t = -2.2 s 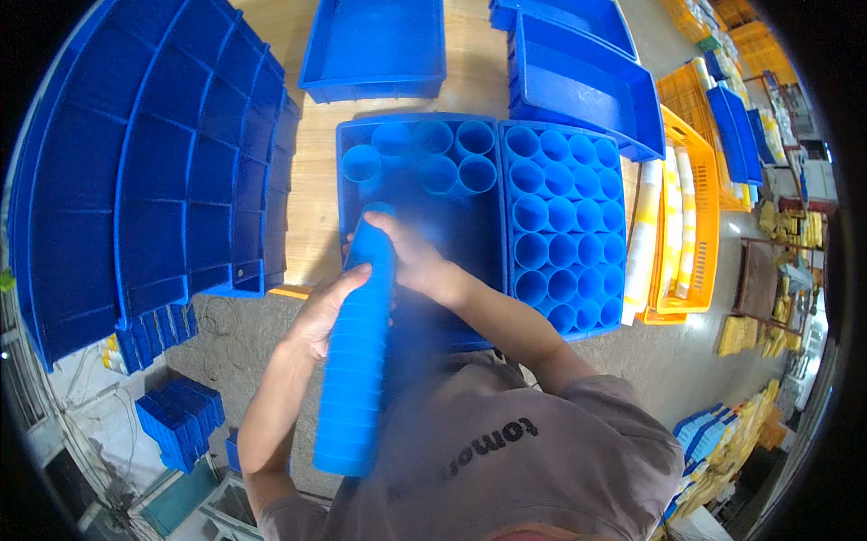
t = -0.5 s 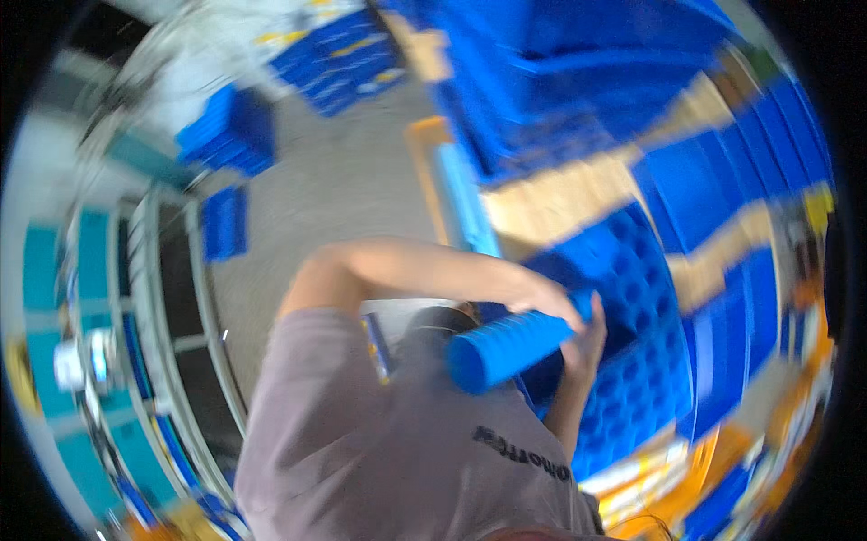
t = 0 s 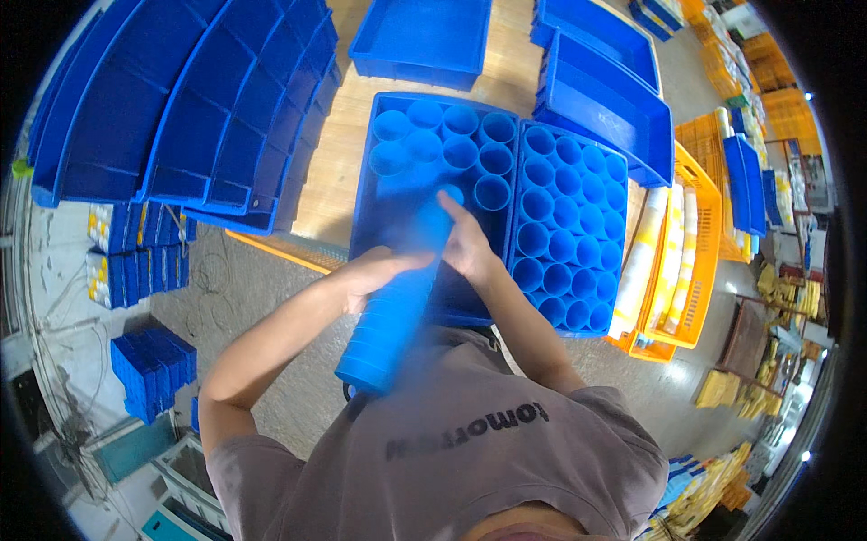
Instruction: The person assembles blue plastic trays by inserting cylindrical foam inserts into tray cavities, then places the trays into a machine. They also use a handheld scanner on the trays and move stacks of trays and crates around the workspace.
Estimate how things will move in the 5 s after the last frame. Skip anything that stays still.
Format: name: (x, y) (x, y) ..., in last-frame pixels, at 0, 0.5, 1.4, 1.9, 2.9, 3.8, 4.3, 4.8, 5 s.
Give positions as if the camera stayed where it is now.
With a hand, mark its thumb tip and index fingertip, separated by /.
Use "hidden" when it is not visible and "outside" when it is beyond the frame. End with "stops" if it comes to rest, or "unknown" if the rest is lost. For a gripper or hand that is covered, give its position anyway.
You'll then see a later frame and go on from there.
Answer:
short stack of blue cups: (400, 300) (372, 291) (378, 294) (370, 299) (277, 239) (370, 319) (378, 287) hidden hidden
left hand: (431, 252)/(426, 264) (384, 242)/(403, 270) (396, 267)/(397, 290) (374, 290)/(378, 298) (253, 250)/(241, 242) (314, 327)/(329, 303) (345, 278)/(373, 260) (407, 248)/(411, 220) (473, 301)/(488, 276)
right hand: (447, 192)/(421, 204) (413, 195)/(383, 209) (407, 252)/(391, 261) (408, 240)/(383, 244) (415, 249)/(391, 254) (541, 264)/(504, 249) (474, 273)/(443, 274) (479, 318)/(457, 312) (510, 317)/(493, 317)

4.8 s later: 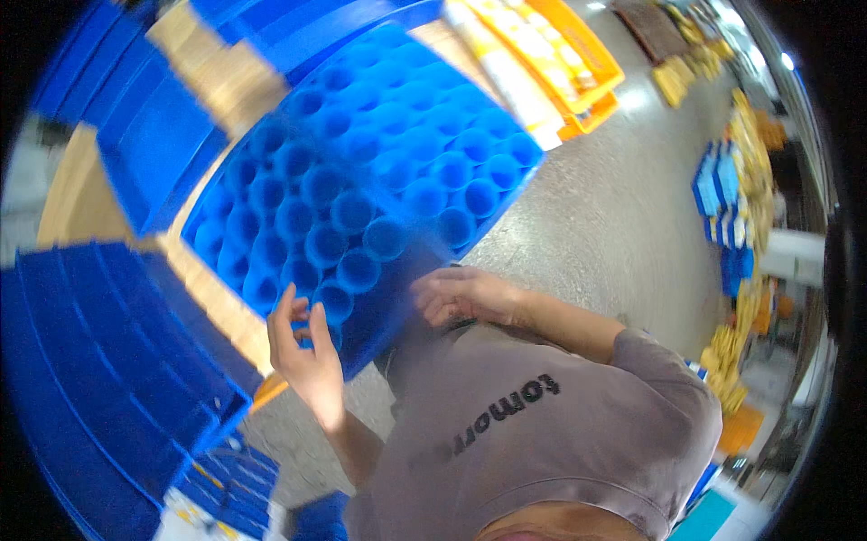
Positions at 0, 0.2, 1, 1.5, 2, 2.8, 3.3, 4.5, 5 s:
long stack of blue cups: hidden hidden hidden (518, 99) (518, 99) (519, 95) (548, 76) (664, 166) (616, 171)
left hand: (317, 310)/(293, 291) (409, 276)/(395, 246) (618, 102)/(614, 103) (601, 99)/(590, 87) (601, 93)/(585, 88) (605, 96)/(590, 93) (613, 99)/(598, 96) (644, 195)/(636, 183) (599, 221)/(592, 221)
right hand: (430, 281)/(415, 291) (451, 249)/(441, 262) (624, 154)/(621, 155) (563, 127)/(561, 129) (528, 152)/(529, 152) (533, 151)/(533, 147) (553, 120)/(549, 122) (660, 217)/(670, 198) (590, 212)/(605, 206)

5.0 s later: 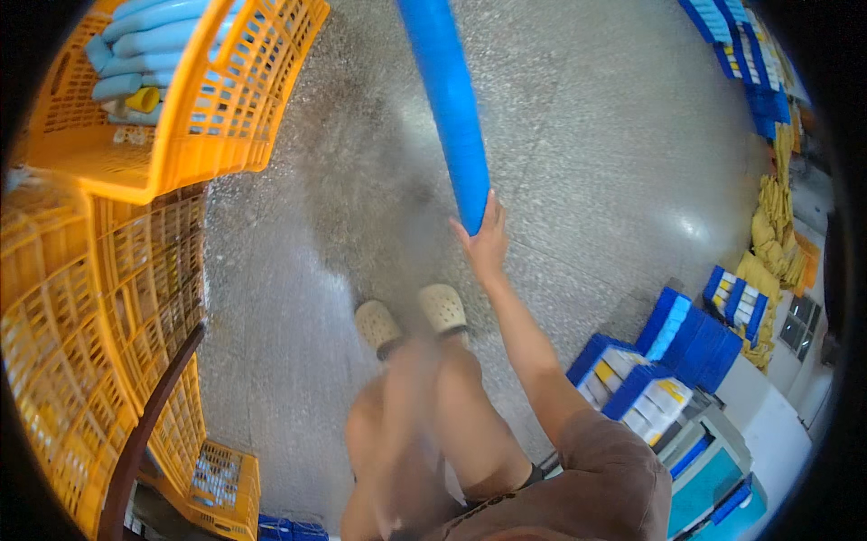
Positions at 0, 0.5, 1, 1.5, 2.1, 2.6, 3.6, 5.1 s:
long stack of blue cups: (450, 95) (454, 103) (415, 258) hidden outside hidden hidden hidden
left hand: (433, 351)/(424, 331) (444, 358)/(435, 327) (316, 374)/(274, 347) outside outside unknown
right hand: (456, 225)/(492, 189) (455, 215)/(487, 185) (526, 387)/(535, 341) unknown

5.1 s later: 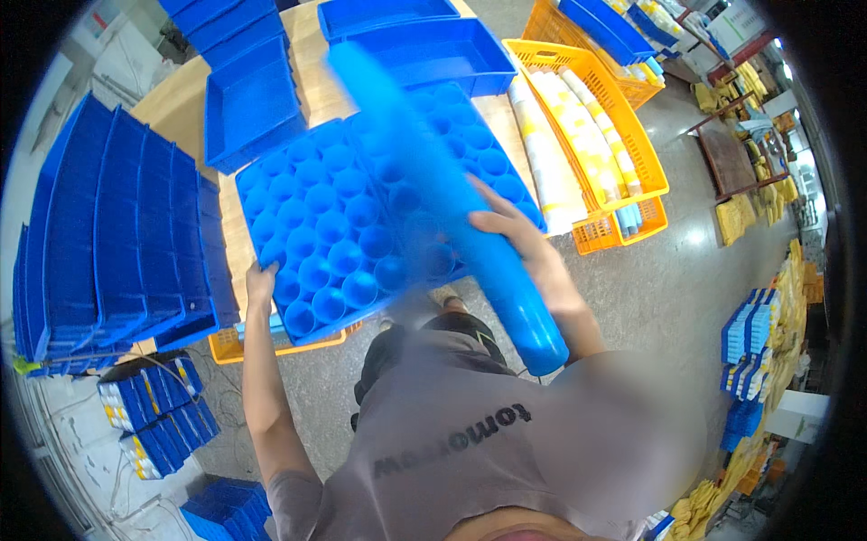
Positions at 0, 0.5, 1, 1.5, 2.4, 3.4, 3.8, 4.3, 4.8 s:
long stack of blue cups: (454, 203) (517, 203) (527, 222) (527, 222) hidden hidden hidden hidden hidden
blue tray of empty cups: (325, 227) (316, 249) (381, 199) (332, 351) outside stops
left hand: (267, 256)/(261, 252) (248, 319)/(250, 306) (337, 213)/(340, 215) (316, 395)/(303, 368) (219, 540)/(219, 527) outside (336, 524)/(339, 517) outside outside
right hand: (470, 223)/(456, 188) (521, 218)/(522, 180) (470, 179)/(463, 145) (387, 212)/(379, 179) (170, 509)/(185, 509) (181, 514)/(190, 513) (217, 505)/(221, 499) outside outside

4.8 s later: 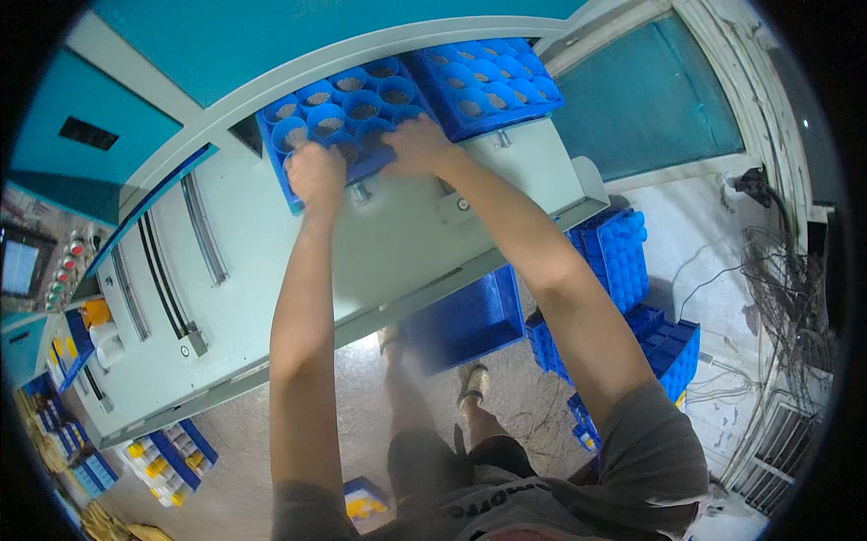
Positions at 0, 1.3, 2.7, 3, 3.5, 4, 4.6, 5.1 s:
pair of filled blue cups: (309, 133) (470, 283) hidden hidden (499, 281) stops
pair of filled blue cups: (389, 128) (494, 313) hidden hidden (506, 308) stops
pair of filled blue cups: hidden hidden (596, 273) (508, 317) (474, 286) (485, 287) stops
pair of filled blue cups: hidden hidden (616, 258) (534, 332) (486, 316) (492, 313) stops
left hand: (331, 150)/(307, 153) (478, 287)/(473, 288) (574, 280)/(566, 298) (498, 320)/(490, 325) (469, 291)/(465, 292) (462, 354)/(456, 344) (472, 396)/(472, 397) (467, 380)/(465, 380)
right hand: (388, 174)/(390, 145) (484, 317)/(484, 319) (612, 292)/(626, 269) (516, 335)/(523, 335) (475, 315)/(480, 316) (616, 245)/(624, 243) (636, 235)/(639, 234) (609, 295)/(610, 293)

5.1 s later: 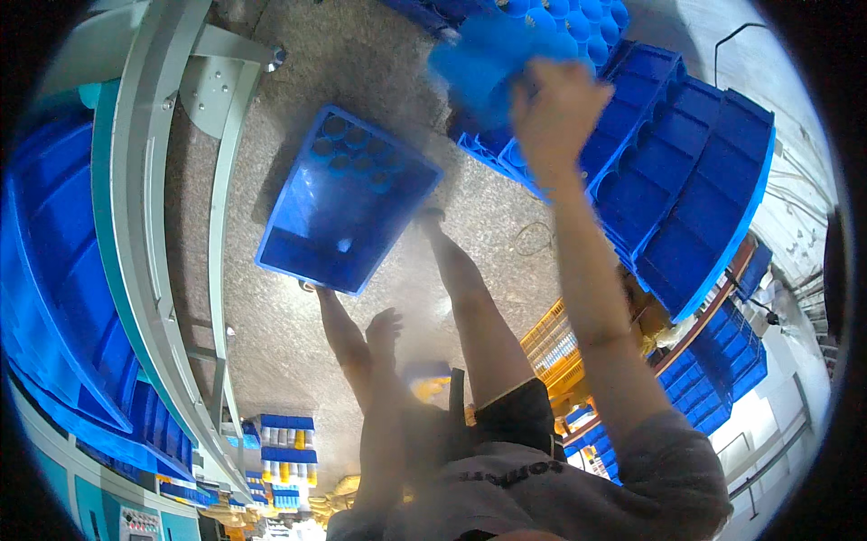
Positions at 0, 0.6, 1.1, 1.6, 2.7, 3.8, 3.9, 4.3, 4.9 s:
bunch of filled blue cups: (494, 68) (412, 178) (407, 182) (407, 182) (407, 182) hidden hidden hidden hidden
bunch of filled blue cups: hidden hidden hidden (111, 466) (329, 260) (175, 504) hidden hidden hidden
bunch of filled blue cups: hidden hidden hidden (87, 417) (348, 219) (174, 507) hidden hidden hidden
bunch of filled blue cups: hidden hidden hidden (65, 409) (65, 409) (65, 409) (63, 412) (57, 351) (200, 519)
bunch of filled blue cups: hidden hidden hidden (39, 358) (39, 358) (39, 358) (43, 367) (95, 394) (325, 431)
left hand: (377, 314)/(380, 306) (356, 340)/(356, 331) (212, 480)/(205, 474) (130, 413)/(92, 401) (349, 260)/(325, 249) (114, 458)/(100, 460) (72, 422)/(59, 429) (52, 368)/(43, 366) outside
right hand: (522, 82)/(523, 75) (400, 194)/(405, 192) (326, 336)/(311, 315) (94, 389)/(70, 390) (354, 231)/(342, 220) (86, 455)/(72, 460) (46, 409)/(40, 412) (32, 336)/(29, 323) (341, 490)/(310, 483)

